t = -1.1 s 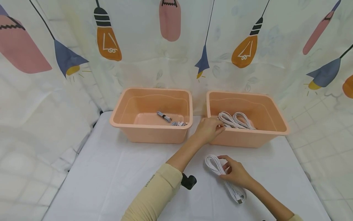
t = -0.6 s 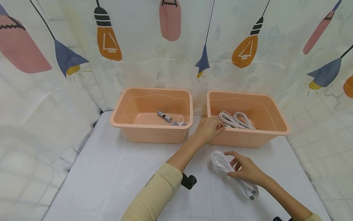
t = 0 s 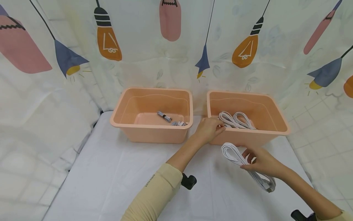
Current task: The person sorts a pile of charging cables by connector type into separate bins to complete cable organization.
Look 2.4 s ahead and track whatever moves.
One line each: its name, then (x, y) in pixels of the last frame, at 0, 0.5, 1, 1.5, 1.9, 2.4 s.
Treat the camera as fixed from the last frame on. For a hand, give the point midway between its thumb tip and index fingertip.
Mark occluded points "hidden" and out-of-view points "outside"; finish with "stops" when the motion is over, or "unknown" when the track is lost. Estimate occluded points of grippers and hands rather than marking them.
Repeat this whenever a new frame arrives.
coiled white charging cable: (248, 166) (256, 154) (263, 136) (266, 119) (264, 109) (264, 100)
right hand: (234, 159) (242, 146) (252, 129) (255, 114) (254, 105) (254, 97)

